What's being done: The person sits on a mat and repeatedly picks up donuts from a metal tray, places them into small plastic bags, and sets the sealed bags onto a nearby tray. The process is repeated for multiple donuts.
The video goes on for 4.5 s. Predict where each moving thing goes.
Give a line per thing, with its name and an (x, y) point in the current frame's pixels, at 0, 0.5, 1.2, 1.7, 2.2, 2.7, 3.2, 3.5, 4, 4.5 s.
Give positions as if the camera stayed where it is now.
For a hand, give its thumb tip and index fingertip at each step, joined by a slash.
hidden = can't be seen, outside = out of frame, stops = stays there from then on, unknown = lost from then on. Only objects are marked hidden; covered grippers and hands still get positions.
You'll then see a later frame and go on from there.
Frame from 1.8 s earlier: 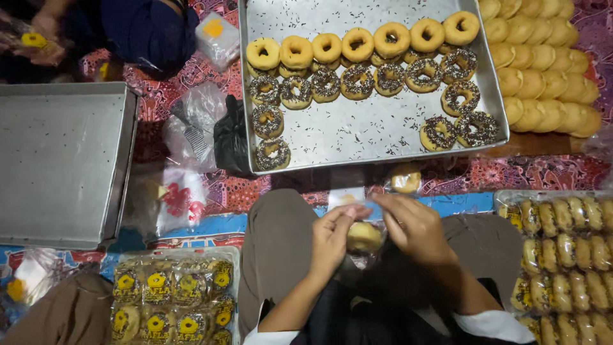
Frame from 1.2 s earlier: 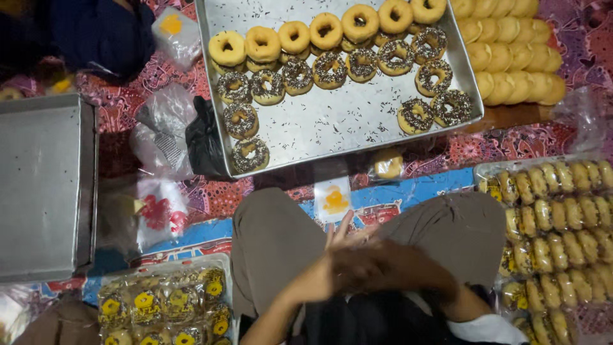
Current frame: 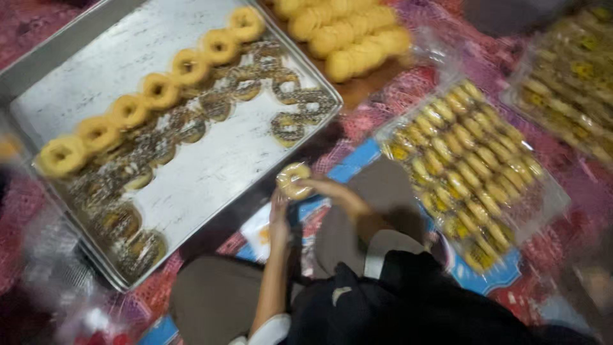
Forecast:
donut in clear bag: (295, 180) (517, 200) hidden hidden hidden hidden hidden hidden hidden hidden
donut in clear bag: (387, 198) (511, 214) hidden hidden hidden hidden hidden hidden hidden hidden
chocolate sprinkle donut: (142, 253) (142, 253) (142, 253) (142, 253) (142, 253) (142, 253) (142, 253) (131, 257) (216, 249) (253, 220)
small clear bag with yellow logo: hidden hidden hidden hidden (250, 227) (207, 247) (135, 326) (104, 327) (161, 281) (241, 227)
left hand: (285, 199)/(282, 188) (307, 255)/(297, 227) (252, 252)/(244, 238) (271, 249)/(244, 228) (230, 231)/(232, 228) (191, 253)/(210, 237) (132, 328)/(145, 304) (108, 330)/(116, 303) (147, 295)/(160, 258) (245, 232)/(251, 219)
right hand: (295, 182)/(290, 174) (510, 219)/(528, 190) (494, 190)/(498, 185) (257, 228)/(254, 221) (253, 248)/(240, 226) (273, 269)/(266, 256) (161, 245)/(122, 226) (139, 272)/(70, 239) (234, 274)/(235, 209) (279, 244)/(284, 202)

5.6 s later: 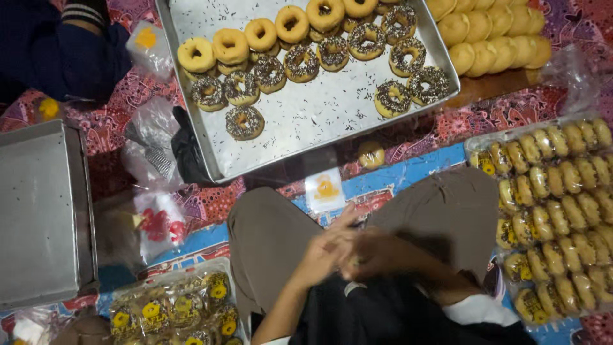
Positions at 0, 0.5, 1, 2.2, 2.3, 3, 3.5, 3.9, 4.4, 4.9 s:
chocolate sprinkle donut: (352, 261) (274, 229) (371, 161) (378, 158) stops
chocolate sprinkle donut: (244, 123) (244, 123) (244, 123) (241, 134) (262, 141) (338, 186) (359, 213) (378, 255) (346, 270) (300, 231)
small clear bag with yellow logo: (352, 261) (274, 228) (370, 160) (378, 158) stops
small clear bag with yellow logo: hidden hidden (324, 192) (225, 201) (232, 195) (322, 178) (359, 214) (380, 248) (346, 270) (300, 231)
left hand: (347, 255)/(355, 253) (262, 256)/(262, 251) (324, 205)/(311, 182) (212, 202)/(229, 183) (218, 196)/(235, 175) (332, 178)/(339, 171) (352, 205)/(347, 191) (361, 238)/(368, 237) (317, 234)/(333, 225) (291, 250)/(292, 246)
right hand: (357, 267)/(347, 254) (292, 232)/(295, 234) (376, 156)/(379, 158) (237, 159)/(235, 99) (254, 170)/(263, 106) (347, 210)/(380, 151) (368, 198)/(361, 190) (398, 197)/(401, 182) (339, 244)/(331, 239) (318, 226)/(316, 221)

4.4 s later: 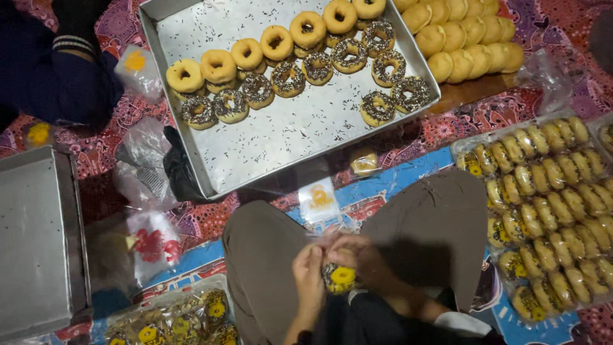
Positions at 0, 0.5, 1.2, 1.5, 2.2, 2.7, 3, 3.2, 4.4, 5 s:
donut in clear bag: hidden hidden (348, 174) (360, 194) hidden hidden hidden hidden hidden hidden
chocolate sprinkle donut: (364, 163) (364, 163) (354, 166) (368, 183) hidden hidden hidden hidden hidden hidden
chocolate sprinkle donut: (339, 276) (292, 239) (346, 167) (360, 181) hidden hidden hidden hidden hidden hidden
chocolate sprinkle donut: (411, 94) (411, 94) (411, 94) (411, 94) (411, 94) (411, 94) (411, 94) (411, 94) (412, 97) (394, 103)
small clear bag with yellow logo: (364, 163) (364, 163) (354, 166) (368, 183) hidden hidden hidden hidden hidden hidden
small clear bag with yellow logo: (339, 276) (293, 239) (350, 166) (366, 179) hidden hidden hidden hidden hidden hidden
small clear bag with yellow logo: hidden hidden hidden hidden hidden hidden hidden (326, 199) (270, 215) (265, 209)
left hand: (308, 240)/(324, 231) (285, 258)/(285, 255) (344, 163)/(346, 161) (362, 199)/(360, 187) (307, 218)/(301, 195) (303, 223)/(292, 206) (324, 210)/(306, 187) (326, 211)/(307, 189) (254, 209)/(269, 199) (249, 207)/(267, 196)
right hand: (331, 250)/(323, 245) (310, 234)/(308, 229) (352, 169)/(360, 164) (375, 196)/(369, 167) outside (443, 210)/(435, 194) (318, 189)/(317, 185) (311, 177)/(304, 163) (414, 91)/(434, 85) (376, 77)/(415, 38)

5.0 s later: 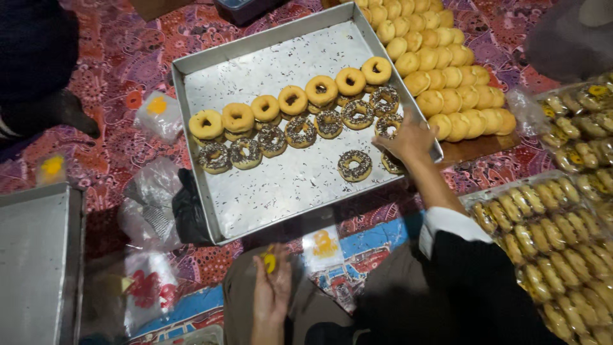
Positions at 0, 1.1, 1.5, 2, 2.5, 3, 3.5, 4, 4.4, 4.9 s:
chocolate sprinkle donut: (389, 128) (369, 267) (347, 268) (334, 267) (336, 301) (338, 336) (271, 309) (360, 226) (364, 219) (364, 219)
small clear bag with yellow logo: (269, 262) (341, 248) (329, 257) (334, 264) (371, 313) (338, 336) (271, 309) (360, 226) (364, 219) (364, 219)
small clear bag with yellow logo: hidden hidden hidden hidden hidden hidden hidden (318, 258) (316, 259) (297, 250)
left hand: (254, 259)/(272, 247) (346, 256)/(340, 238) (331, 264)/(329, 250) (337, 278)/(320, 261) (359, 322)/(365, 326) (306, 315)/(321, 310) (253, 331)/(253, 333) (314, 270)/(301, 247) (314, 268)/(300, 250) (282, 247)/(298, 240)
right hand: (380, 140)/(415, 110) (365, 288)/(393, 244) (387, 282)/(388, 256) (357, 284)/(352, 268) (394, 272)/(391, 248) (334, 318)/(328, 312) (290, 304)/(293, 310) (352, 228)/(356, 218) (301, 247)/(301, 237) (357, 233)/(365, 212)

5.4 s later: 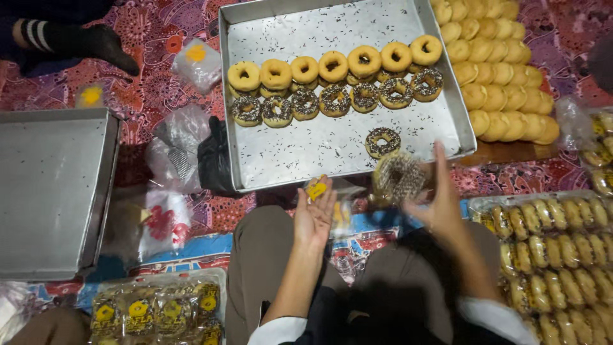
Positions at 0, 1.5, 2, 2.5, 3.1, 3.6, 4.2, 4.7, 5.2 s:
chocolate sprinkle donut: (399, 176) (379, 275) (350, 259) (357, 227) (363, 199) (386, 192) stops
chocolate sprinkle donut: (382, 143) (382, 143) (382, 143) (382, 143) (382, 143) (382, 143) (382, 143) (383, 144) (352, 209)
small clear bag with yellow logo: (317, 191) (380, 276) (352, 260) (358, 227) (363, 199) (386, 192) stops
small clear bag with yellow logo: hidden hidden hidden hidden (326, 216) (335, 216) (327, 203) (307, 193) (324, 201)
left hand: (298, 189)/(320, 177) (361, 260)/(369, 260) (349, 237)/(356, 231) (340, 238)/(343, 225) (312, 229)/(305, 214) (327, 223)/(318, 195) (321, 206)/(306, 197) (296, 183)/(315, 176) (325, 191)/(335, 182)
right hand: (401, 198)/(439, 139) (388, 241)/(388, 230) (340, 266)/(338, 260) (304, 255)/(304, 246) (370, 199)/(378, 194) (322, 196)/(321, 189) (330, 210)/(330, 204) (385, 160)/(397, 105) (357, 233)/(394, 176)

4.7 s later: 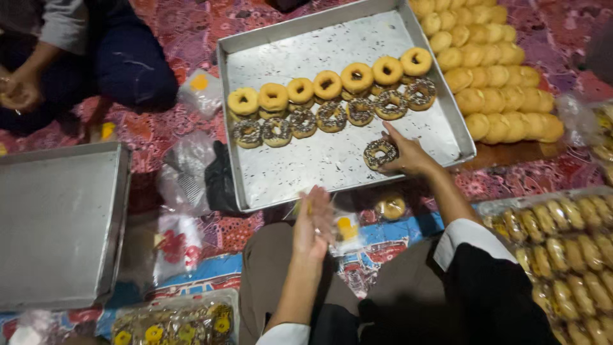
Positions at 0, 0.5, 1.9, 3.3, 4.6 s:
chocolate sprinkle donut: (390, 206) (390, 206) (390, 206) hidden (398, 253)
chocolate sprinkle donut: (381, 154) (353, 221) (379, 303) (376, 209) (381, 235)
small clear bag with yellow logo: (390, 206) (390, 206) (390, 206) hidden (398, 253)
small clear bag with yellow logo: (308, 206) (323, 213) (379, 307) (377, 207) (387, 234)
left hand: (298, 196)/(316, 189) (326, 203)/(335, 194) (370, 271)/(375, 269) (356, 224)/(354, 218) (380, 243)/(388, 238)
right hand: (384, 170)/(391, 117) (358, 243)/(390, 185) (396, 274)/(394, 258) (382, 207)/(382, 201) (415, 264)/(406, 223)

